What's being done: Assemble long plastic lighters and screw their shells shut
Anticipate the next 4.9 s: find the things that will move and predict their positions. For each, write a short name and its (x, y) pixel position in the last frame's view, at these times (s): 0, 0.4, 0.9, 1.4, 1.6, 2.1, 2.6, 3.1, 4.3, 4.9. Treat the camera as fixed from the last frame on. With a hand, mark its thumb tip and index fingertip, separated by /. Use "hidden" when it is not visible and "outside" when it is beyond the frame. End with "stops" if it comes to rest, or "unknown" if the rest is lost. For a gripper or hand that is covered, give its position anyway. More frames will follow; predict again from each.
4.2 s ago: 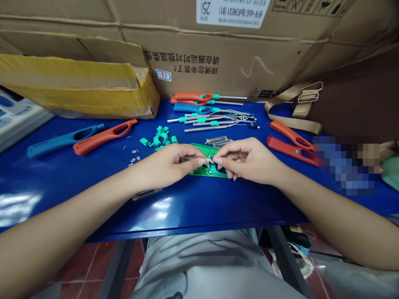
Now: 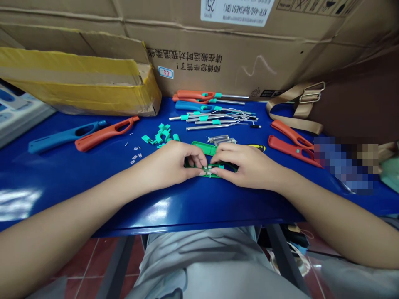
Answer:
left hand: (206, 173)/(207, 169) (204, 172)/(206, 163) (205, 169)/(208, 162) (204, 171)/(202, 165) (202, 171)/(200, 165) (210, 173)/(211, 172) (211, 170)/(211, 174) stops
right hand: (213, 171)/(212, 168) (214, 170)/(212, 166) (222, 153)/(221, 156) (241, 173)/(247, 172) (240, 171)/(242, 170) (226, 172)/(227, 172) (226, 173)/(230, 173) (228, 171)/(228, 172) (233, 166)/(230, 174) (232, 167)/(229, 173)

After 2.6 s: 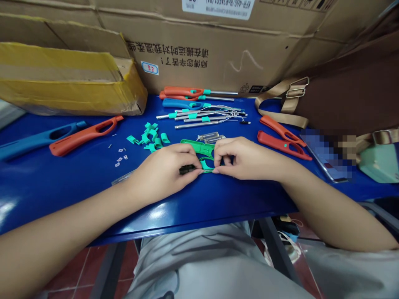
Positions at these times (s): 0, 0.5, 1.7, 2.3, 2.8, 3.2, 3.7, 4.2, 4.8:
left hand: (200, 169)/(201, 173) (201, 168)/(202, 173) (201, 170)/(200, 173) (203, 173)/(200, 175) (200, 169)/(199, 173) (199, 168)/(200, 173) (198, 167)/(201, 171) (195, 160)/(200, 162) (191, 174)/(195, 161)
right hand: (216, 171)/(220, 171) (218, 169)/(218, 170) (223, 164)/(220, 172) (222, 165)/(219, 172) (223, 166)/(218, 172) (222, 165)/(218, 172) (221, 165)/(218, 172) (217, 157)/(213, 160) (224, 162)/(215, 155)

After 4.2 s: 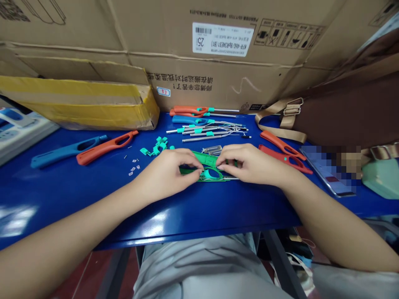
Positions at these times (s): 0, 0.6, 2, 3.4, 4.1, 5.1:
green lighter body with metal nozzle: (209, 175) (209, 176) (210, 179) (207, 177) (207, 173) (208, 159)
green lighter shell cover half: (207, 160) (211, 163) (204, 171) (205, 173) (205, 171) (204, 156)
left hand: (200, 171)/(205, 172) (196, 184)/(200, 172) (195, 179)/(200, 169) (192, 182)/(196, 173) (202, 178)/(203, 177) (196, 143)/(203, 149)
right hand: (221, 169)/(217, 171) (227, 173)/(218, 167) (210, 168)/(207, 164) (213, 180)/(209, 169) (219, 176)/(216, 178) (216, 172)/(210, 148)

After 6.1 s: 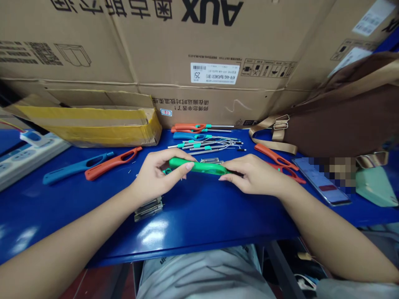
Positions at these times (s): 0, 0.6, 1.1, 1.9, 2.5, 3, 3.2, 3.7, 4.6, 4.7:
green lighter body with metal nozzle: (206, 169) (188, 154) (196, 162) (210, 189) (210, 192) (187, 166) (172, 152) (175, 151) (196, 168) (196, 168)
green lighter shell cover half: (199, 167) (182, 153) (190, 161) (207, 188) (209, 192) (182, 165) (165, 152) (168, 150) (190, 168) (191, 168)
small teal nozzle collar: hidden hidden hidden hidden (166, 166) (232, 137) (255, 135) (258, 132) (221, 164) (219, 167)
left hand: (195, 167)/(196, 163) (186, 161)/(181, 156) (193, 168)/(189, 163) (204, 194)/(199, 192) (204, 200)/(200, 196) (179, 171)/(175, 175) (168, 159)/(166, 165) (170, 156)/(169, 161) (192, 174)/(191, 178) (192, 175)/(191, 178)
right hand: (220, 178)/(220, 178) (237, 159)/(234, 159) (228, 167)/(226, 169) (192, 165)/(185, 161) (167, 170)/(166, 168) (230, 145)/(232, 139) (252, 138)/(250, 134) (258, 133)/(251, 132) (220, 170)/(216, 166) (219, 170)/(215, 167)

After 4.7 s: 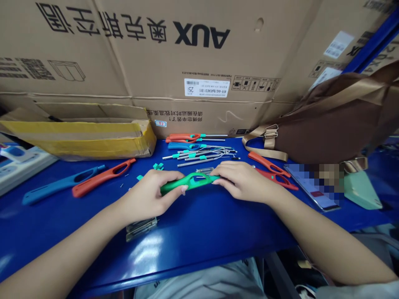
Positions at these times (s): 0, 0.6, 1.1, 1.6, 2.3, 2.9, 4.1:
green lighter body with metal nozzle: (191, 181) (191, 184) (205, 193) (207, 199) (216, 201) (218, 205) (225, 202)
green lighter shell cover half: (186, 181) (185, 184) (200, 192) (200, 198) (210, 201) (211, 206) (219, 202)
small teal nozzle collar: (214, 179) (214, 182) (222, 190) (225, 193) (233, 194) (233, 198) hidden
black and yellow screwdriver: hidden hidden hidden (229, 176) (189, 171) (199, 163) (224, 164)
left hand: (187, 189)/(186, 192) (191, 190)/(184, 200) (196, 200)/(204, 194) (188, 209)/(195, 197) (199, 210)/(196, 201) (198, 216)/(199, 206) (205, 197)/(205, 201)
right hand: (214, 182)/(210, 179) (215, 184)/(209, 184) (222, 193)/(224, 192) (230, 177)/(230, 173) (195, 173)/(196, 167) (201, 158)/(205, 157) (234, 143)/(230, 155)

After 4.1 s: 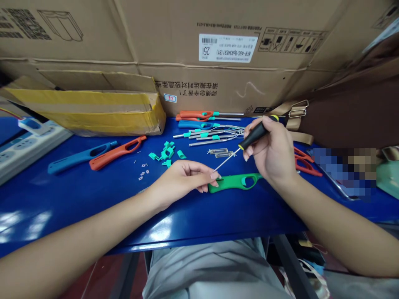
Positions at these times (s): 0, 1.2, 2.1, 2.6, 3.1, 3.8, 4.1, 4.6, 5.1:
black and yellow screwdriver: (248, 140) (243, 140) (242, 145) (241, 157) (237, 159) (230, 160) (233, 155) stops
left hand: (221, 176)/(221, 179) (216, 179)/(216, 174) (209, 178)/(212, 180) (216, 189)/(215, 179) (215, 194)/(218, 180) stops
right hand: (262, 114)/(254, 130) (250, 118)/(247, 132) (251, 122)/(246, 134) (246, 149)/(239, 149) (239, 151)/(235, 151) (229, 168)/(222, 145) (233, 157)/(225, 123) (224, 164)/(228, 134) (231, 156)/(226, 134)

